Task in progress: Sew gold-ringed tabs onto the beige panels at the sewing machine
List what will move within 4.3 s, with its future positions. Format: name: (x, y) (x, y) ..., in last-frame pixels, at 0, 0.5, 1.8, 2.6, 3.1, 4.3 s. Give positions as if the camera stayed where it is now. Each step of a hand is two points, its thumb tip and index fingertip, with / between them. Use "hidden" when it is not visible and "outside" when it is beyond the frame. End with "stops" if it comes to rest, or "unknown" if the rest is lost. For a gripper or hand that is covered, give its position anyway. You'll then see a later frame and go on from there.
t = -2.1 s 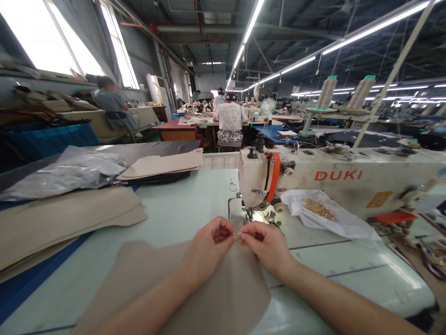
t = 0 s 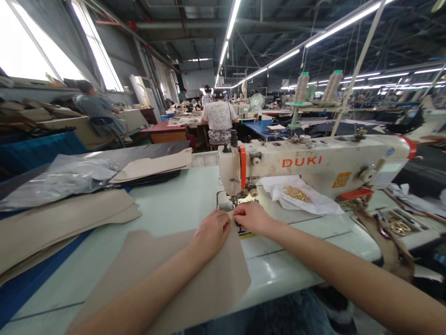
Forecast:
beige panel: (174, 277) (175, 275) (177, 267) (179, 264) (178, 265) (185, 248)
left hand: (226, 223)/(229, 231) (227, 223)/(229, 230) (231, 222)/(231, 228) (233, 221)/(232, 228) (232, 221)/(232, 228) (234, 214)/(237, 214)
right hand: (238, 220)/(235, 226) (239, 225)/(239, 229) (235, 239)/(235, 241) (235, 239)/(234, 241) (235, 236)/(233, 237) (238, 226)/(239, 226)

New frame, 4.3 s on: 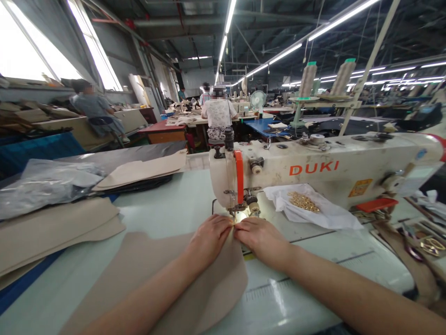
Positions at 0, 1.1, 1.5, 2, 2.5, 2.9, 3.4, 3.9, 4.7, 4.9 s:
beige panel: (170, 277) (172, 274) (169, 279) (169, 279) (171, 274) (171, 275) (147, 309) outside (141, 182) (142, 169)
beige tab with gold ring: (233, 225) (234, 223) (233, 224) (233, 225) (233, 224) (233, 223) (225, 237) (222, 242) hidden hidden
left hand: (231, 228)/(235, 228) (232, 223)/(235, 226) (231, 225)/(235, 225) (232, 227)/(235, 228) (232, 224)/(234, 226) (232, 224)/(235, 225) (223, 237)/(229, 237) outside/(188, 310) unknown
right hand: (236, 243)/(237, 242) (237, 238)/(234, 235) (237, 244)/(234, 243) (238, 242)/(236, 244) (238, 240)/(234, 240) (238, 239)/(234, 239) (231, 256)/(229, 257) (233, 263)/(224, 262) (233, 250)/(224, 251) (234, 250)/(224, 253)

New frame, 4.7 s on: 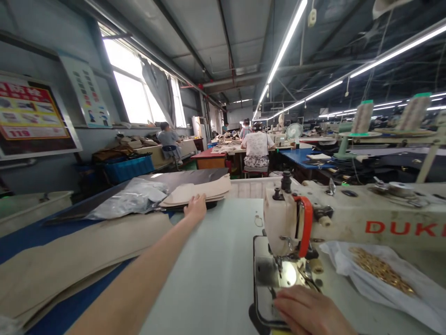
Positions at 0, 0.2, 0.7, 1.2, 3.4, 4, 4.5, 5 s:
beige panel: (198, 204) (199, 191) (195, 193) stops
beige panel: (84, 249) (84, 249) (69, 263) hidden outside outside (209, 314) outside
small beige tab: hidden hidden hidden hidden hidden hidden (266, 284) (269, 272)
right hand: (286, 311)/(274, 309) (287, 313)/(274, 312) (289, 314)/(277, 312) (293, 316)/(280, 314) outside/(269, 325) (281, 317)/(272, 303) (297, 300)/(288, 299) (362, 248)/(356, 249)

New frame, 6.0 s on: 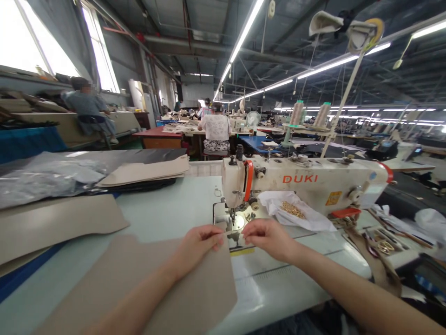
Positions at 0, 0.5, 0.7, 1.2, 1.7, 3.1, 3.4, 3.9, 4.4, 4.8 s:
small gold ring: (243, 234) (229, 234) (228, 233) (227, 237) (221, 237) stops
left hand: (222, 237)/(225, 241) (221, 237)/(224, 237) (221, 236)/(223, 238) (225, 239)/(223, 240) (223, 237)/(217, 236) (216, 243)/(215, 243) (219, 238)/(215, 237) (220, 239)/(216, 240) (220, 238)/(221, 242) (219, 240)/(222, 243)
right hand: (248, 240)/(244, 238) (229, 234)/(228, 232) (231, 233)/(228, 232) (230, 236)/(227, 234) (224, 239)/(225, 236) (227, 238)/(225, 242) (225, 236)/(226, 239) (224, 239)/(225, 236) (224, 239)/(223, 241) (226, 238)/(222, 242)

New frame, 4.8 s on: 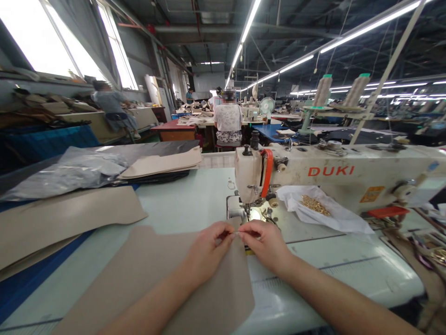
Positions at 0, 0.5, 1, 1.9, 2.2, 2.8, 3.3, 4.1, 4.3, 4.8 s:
beige panel: (174, 279) (174, 279) (174, 279) (167, 290) (168, 289) (169, 289) (171, 282) stops
left hand: (233, 236)/(235, 239) (233, 235)/(235, 238) (227, 235)/(232, 226) (233, 233)/(235, 242) (233, 234)/(236, 240) (232, 234)/(236, 241) (234, 234)/(235, 241) (239, 232)/(240, 240) stops
right hand: (240, 234)/(236, 237) (239, 234)/(237, 237) (249, 232)/(247, 235) (240, 234)/(240, 236) (240, 233)/(241, 236) (256, 259)/(253, 260) (242, 258)/(242, 257) stops

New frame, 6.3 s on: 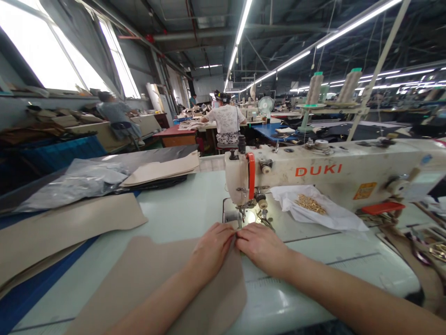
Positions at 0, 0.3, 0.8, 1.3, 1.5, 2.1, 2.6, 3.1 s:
beige panel: (172, 282) (186, 262) stops
small beige tab: (236, 233) (243, 222) stops
left hand: (233, 236)/(239, 238) (241, 223)/(246, 226) (242, 219)/(245, 222) stops
right hand: (239, 249)/(240, 249) (247, 237)/(248, 236) (247, 232)/(247, 232) (247, 233)/(248, 232) (248, 232)/(247, 232) (249, 239)/(248, 237) (248, 235)/(246, 235) (248, 234)/(245, 234)

